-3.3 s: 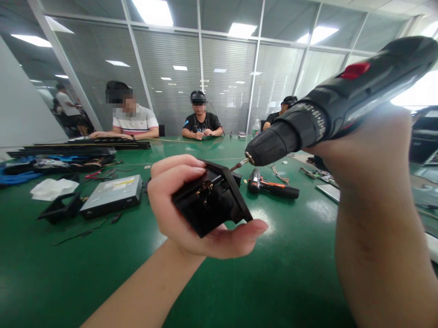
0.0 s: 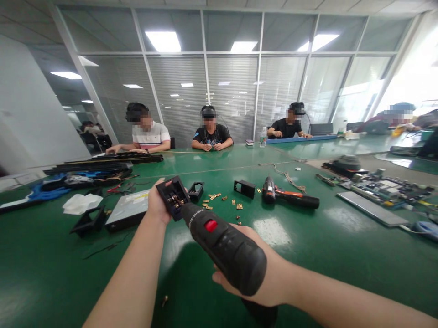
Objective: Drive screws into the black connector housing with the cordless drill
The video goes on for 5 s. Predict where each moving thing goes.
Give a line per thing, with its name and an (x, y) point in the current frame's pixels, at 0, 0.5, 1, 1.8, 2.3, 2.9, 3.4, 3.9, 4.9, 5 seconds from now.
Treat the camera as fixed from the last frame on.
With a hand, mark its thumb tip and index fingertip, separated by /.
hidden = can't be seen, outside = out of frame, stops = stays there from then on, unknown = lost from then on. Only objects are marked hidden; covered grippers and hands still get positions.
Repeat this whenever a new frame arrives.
black cordless drill: (224, 246) (287, 232) (276, 260) (293, 249) (298, 246) (291, 253) (280, 227) (271, 216) (279, 212) (281, 212)
black connector housing: (174, 197) (211, 203) (206, 210) (197, 224) (212, 242) (214, 242) (213, 242) (215, 239) (222, 247) (225, 250)
left hand: (170, 182)/(180, 183) (204, 192)/(207, 191) unknown
right hand: (213, 279)/(216, 259) (290, 276)/(278, 255) (303, 320)/(273, 273) (304, 299)/(276, 272) (319, 287)/(299, 279) (324, 308)/(305, 273) (296, 251)/(285, 220) (274, 234)/(278, 210) (283, 224)/(285, 210) (286, 224)/(288, 209)

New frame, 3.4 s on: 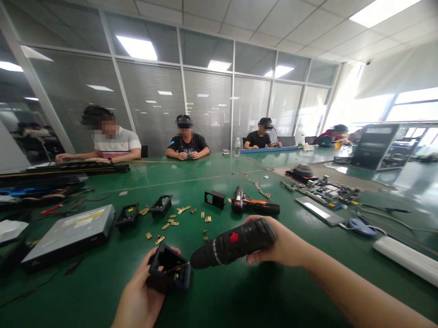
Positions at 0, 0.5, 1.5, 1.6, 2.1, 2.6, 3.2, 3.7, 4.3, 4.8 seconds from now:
black cordless drill: (237, 243) (234, 230) (242, 226) (244, 225) (259, 225) (261, 225) (252, 222) (228, 223) (230, 214) (235, 212)
black connector housing: (169, 270) (171, 266) (178, 275) (182, 277) (207, 311) (214, 322) (217, 318) outside (235, 316) (239, 306)
left hand: (164, 259)/(167, 246) (163, 278)/(166, 246) (189, 297)/(184, 263) (193, 303)/(188, 266) outside/(209, 275) outside/(215, 284) outside/(210, 289) outside outside/(228, 311) outside/(238, 308)
right hand: (249, 269)/(244, 234) (236, 250)/(241, 223) (245, 238)/(248, 223) (248, 237)/(250, 222) (258, 236)/(258, 225) (255, 230)/(259, 224) (240, 227)/(242, 217) (212, 228)/(217, 212) (213, 212)/(222, 204) (219, 208)/(228, 201)

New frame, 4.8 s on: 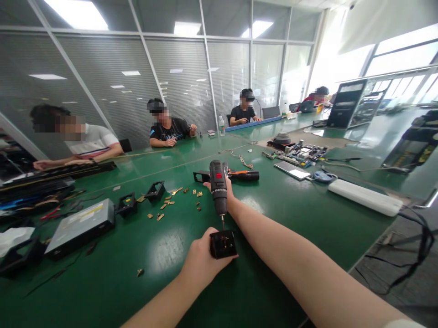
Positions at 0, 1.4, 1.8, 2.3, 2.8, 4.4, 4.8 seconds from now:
black cordless drill: (218, 184) (216, 187) (213, 189) (215, 187) (214, 187) (210, 189) (209, 186)
black connector housing: (223, 243) (235, 246) (238, 251) (237, 252) (237, 253) (221, 255) (197, 246)
left hand: (233, 255)/(222, 245) (242, 256)/(234, 243) (242, 261)/(234, 247) unknown
right hand: (204, 183)/(211, 177) (204, 184)/(210, 179) (205, 183)/(207, 182) (207, 181)/(209, 180) (207, 181)/(209, 180) (202, 191)/(204, 181) (206, 194)/(205, 178)

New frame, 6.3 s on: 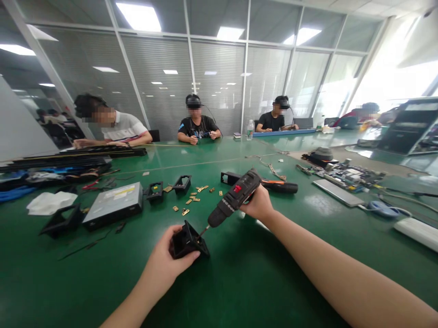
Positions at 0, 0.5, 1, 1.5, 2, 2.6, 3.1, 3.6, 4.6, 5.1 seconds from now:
black cordless drill: (236, 196) (270, 206) (268, 205) (265, 204) (262, 203) (262, 202) (261, 200) (257, 199) (253, 200) (253, 200)
black connector housing: (188, 241) (212, 261) (219, 276) (217, 276) (211, 261) stops
left hand: (199, 250)/(190, 231) (223, 271)/(217, 257) (224, 289)/(220, 255) (220, 290)/(218, 253) (222, 274)/(211, 242) (212, 279)/(211, 241) (215, 273)/(211, 241) (219, 277)/(209, 244) (216, 274)/(211, 241) (219, 277)/(210, 241)
right hand: (237, 201)/(243, 190) (262, 210)/(267, 207) unknown

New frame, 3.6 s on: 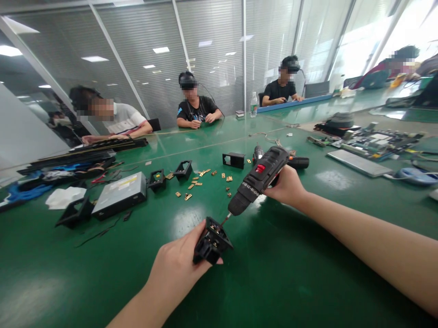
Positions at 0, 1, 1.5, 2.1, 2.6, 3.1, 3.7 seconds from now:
black connector housing: (212, 242) (211, 242) (213, 242) (214, 245) (217, 246) (218, 250) (215, 246)
left hand: (220, 258)/(208, 227) (217, 255)/(209, 224) (219, 259)/(208, 224) (220, 265)/(209, 225) (220, 265)/(210, 224) (228, 270)/(214, 229) (227, 265)/(212, 235)

